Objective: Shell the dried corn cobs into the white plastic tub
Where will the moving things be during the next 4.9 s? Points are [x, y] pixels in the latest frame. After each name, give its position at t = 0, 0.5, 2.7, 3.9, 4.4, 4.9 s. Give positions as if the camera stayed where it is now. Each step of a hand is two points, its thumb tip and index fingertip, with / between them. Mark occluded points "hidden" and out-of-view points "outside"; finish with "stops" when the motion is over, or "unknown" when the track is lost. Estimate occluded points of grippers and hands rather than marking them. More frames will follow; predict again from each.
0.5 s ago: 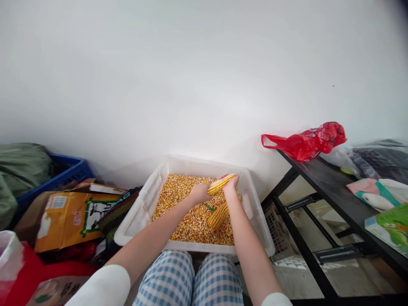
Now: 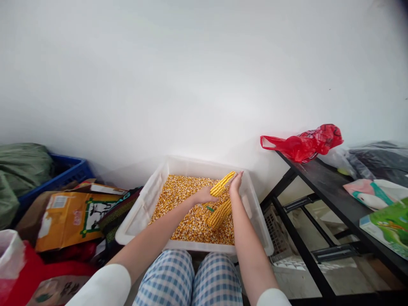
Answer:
dried yellow corn cob: [222, 184] [221, 186] [225, 184] [220, 189] [217, 181] [212, 185]
left hand: [218, 201]/[219, 196] [211, 199]/[211, 189] [220, 201]/[219, 195] [212, 202]/[209, 197] [210, 194]/[206, 188] [213, 197]/[213, 193]

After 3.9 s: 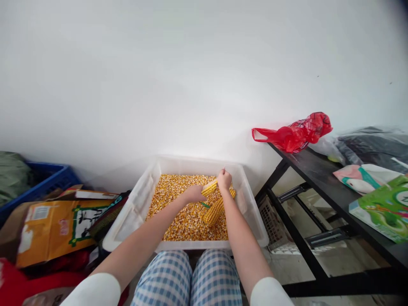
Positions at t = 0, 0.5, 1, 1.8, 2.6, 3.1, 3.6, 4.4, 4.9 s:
dried yellow corn cob: [213, 185] [209, 178] [204, 182] [200, 184] [198, 184] [197, 185] [198, 185] [201, 177] [199, 178]
left hand: [205, 200]/[202, 194] [202, 192]/[199, 186] [205, 194]/[206, 191] [203, 194]/[205, 190] [201, 194]/[204, 191] [199, 196]/[203, 191] [200, 196]/[202, 192] [198, 192]/[199, 186] [199, 190]/[200, 185]

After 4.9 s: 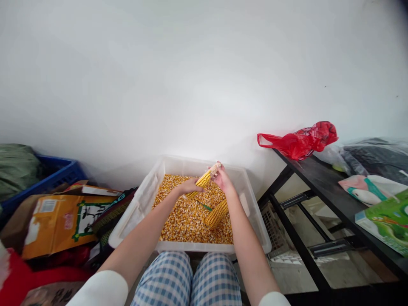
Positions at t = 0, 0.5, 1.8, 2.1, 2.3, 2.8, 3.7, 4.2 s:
dried yellow corn cob: [204, 179] [210, 181] [210, 180] [219, 180] [220, 181] [218, 178] [220, 180] [220, 183]
left hand: [204, 191]/[204, 186] [210, 192]/[211, 183] [213, 190]/[214, 196] [216, 193]/[214, 185] [212, 195]/[211, 186] [217, 195]/[218, 188] [213, 199]/[214, 187] [215, 200]/[218, 188]
right hand: [217, 167]/[217, 162] [225, 164]/[223, 164] [230, 166]/[218, 167] [236, 170]/[224, 172] [235, 172]/[224, 173] [234, 169]/[223, 171] [235, 169]/[223, 172] [239, 171]/[231, 175]

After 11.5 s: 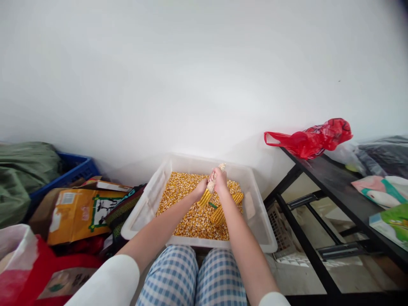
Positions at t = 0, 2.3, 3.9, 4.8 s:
right hand: [215, 169]/[217, 175] [222, 168]/[223, 172] [225, 166]/[225, 171] [225, 165]/[226, 171]

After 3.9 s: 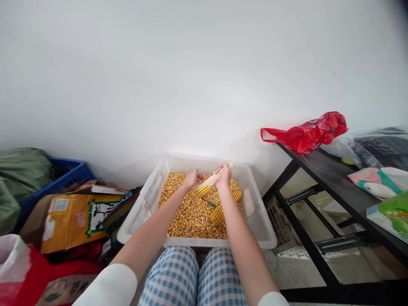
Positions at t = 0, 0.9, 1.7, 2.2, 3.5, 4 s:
right hand: [221, 165]/[221, 170] [222, 164]/[222, 169] [214, 165]/[214, 170] [230, 166]/[229, 169] [224, 165]/[223, 169] [222, 164]/[221, 169]

